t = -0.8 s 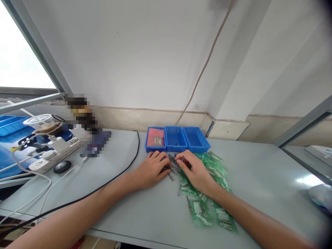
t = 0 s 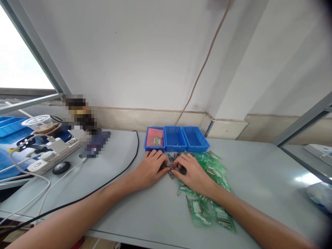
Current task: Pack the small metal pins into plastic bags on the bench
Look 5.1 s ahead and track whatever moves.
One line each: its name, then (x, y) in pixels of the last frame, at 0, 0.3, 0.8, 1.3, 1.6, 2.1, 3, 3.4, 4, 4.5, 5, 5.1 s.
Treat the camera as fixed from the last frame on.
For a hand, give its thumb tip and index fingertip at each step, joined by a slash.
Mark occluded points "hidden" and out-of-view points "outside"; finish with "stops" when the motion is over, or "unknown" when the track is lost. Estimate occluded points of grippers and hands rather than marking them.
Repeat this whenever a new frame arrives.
small metal pin: (173, 168) (173, 167) (180, 160) (184, 157) (182, 153) (178, 156) (178, 157) (182, 151) (179, 151) (179, 145) (180, 143) (180, 142)
left hand: (169, 168)/(165, 165) (169, 168)/(166, 167) (169, 169)/(167, 166) (172, 175)/(175, 165) stops
right hand: (173, 170)/(176, 170) (175, 168)/(177, 171) (183, 158)/(184, 162) (185, 151)/(186, 157) (186, 152)/(181, 154) (181, 156)/(178, 157) (180, 157)/(179, 156) (186, 152)/(182, 151) (182, 155)/(183, 157) (185, 152)/(180, 148) (182, 155)/(179, 146) (182, 155)/(179, 146)

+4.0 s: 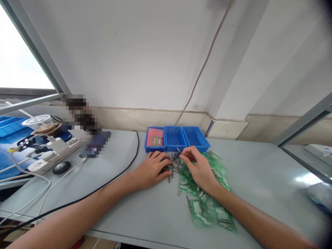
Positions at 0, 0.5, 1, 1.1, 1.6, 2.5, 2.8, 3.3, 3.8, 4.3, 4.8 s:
small metal pin: (179, 151) (180, 145) (180, 143) (180, 142) (180, 142) (173, 167) (173, 166) (173, 165) hidden hidden hidden
right hand: (182, 155)/(183, 157) (185, 152)/(181, 149) (182, 155)/(179, 146) (183, 155)/(179, 146) (182, 155)/(180, 146) (174, 167)/(176, 168) (176, 166)/(176, 169) (178, 165)/(177, 169) (177, 167)/(178, 170) (177, 166)/(178, 170) (179, 163)/(179, 167)

